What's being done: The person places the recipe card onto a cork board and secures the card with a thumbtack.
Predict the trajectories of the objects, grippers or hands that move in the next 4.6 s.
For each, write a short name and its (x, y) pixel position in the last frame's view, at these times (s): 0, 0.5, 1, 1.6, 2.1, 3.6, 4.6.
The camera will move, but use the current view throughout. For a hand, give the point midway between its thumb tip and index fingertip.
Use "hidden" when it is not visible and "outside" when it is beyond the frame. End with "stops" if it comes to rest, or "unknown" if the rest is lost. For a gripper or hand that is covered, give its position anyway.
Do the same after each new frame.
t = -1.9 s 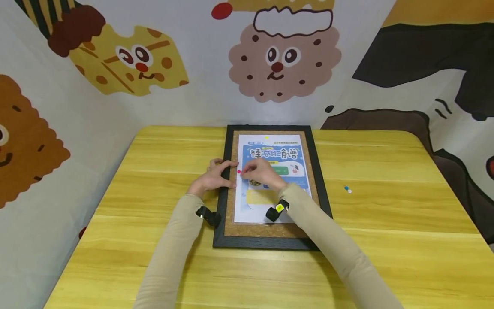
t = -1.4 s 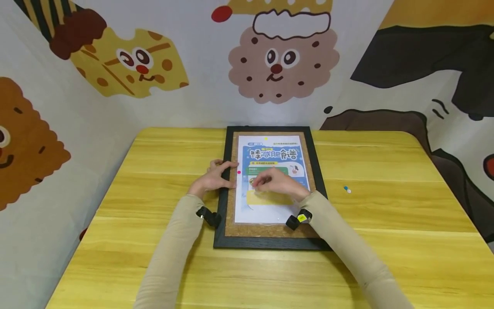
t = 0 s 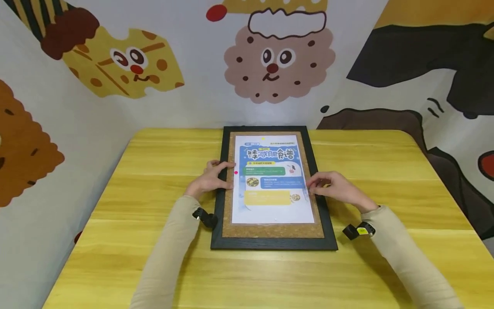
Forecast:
blue thumbtack: (342, 187) (342, 187) (342, 187) (342, 186) (340, 180) (310, 184) (285, 203)
right hand: (312, 189) (335, 183) (346, 180) (345, 184) (342, 178) (311, 185) (287, 205)

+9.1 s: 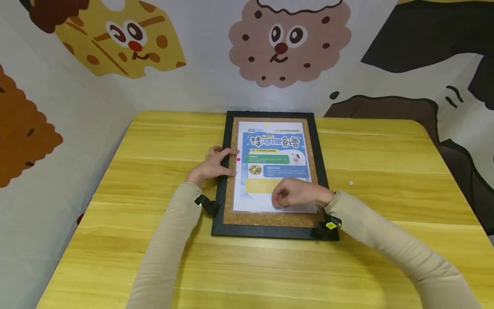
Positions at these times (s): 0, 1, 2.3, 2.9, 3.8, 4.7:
right hand: (278, 207) (278, 207) (278, 208) (278, 208) (278, 205) (298, 194)

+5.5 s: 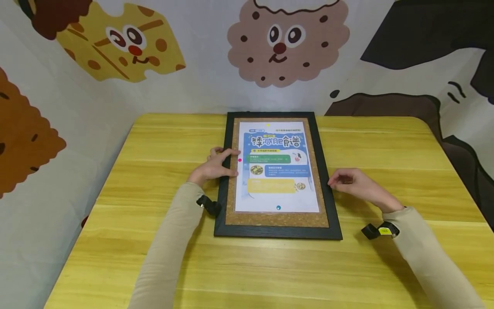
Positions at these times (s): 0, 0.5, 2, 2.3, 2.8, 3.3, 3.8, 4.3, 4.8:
white thumbtack: (353, 181) (353, 181) (351, 180) (347, 178) (344, 173) (343, 163) (330, 156) (316, 152) (310, 153)
right hand: (333, 185) (354, 181) (352, 178) (350, 178) (347, 173) (344, 162) (330, 156) (316, 153) (312, 154)

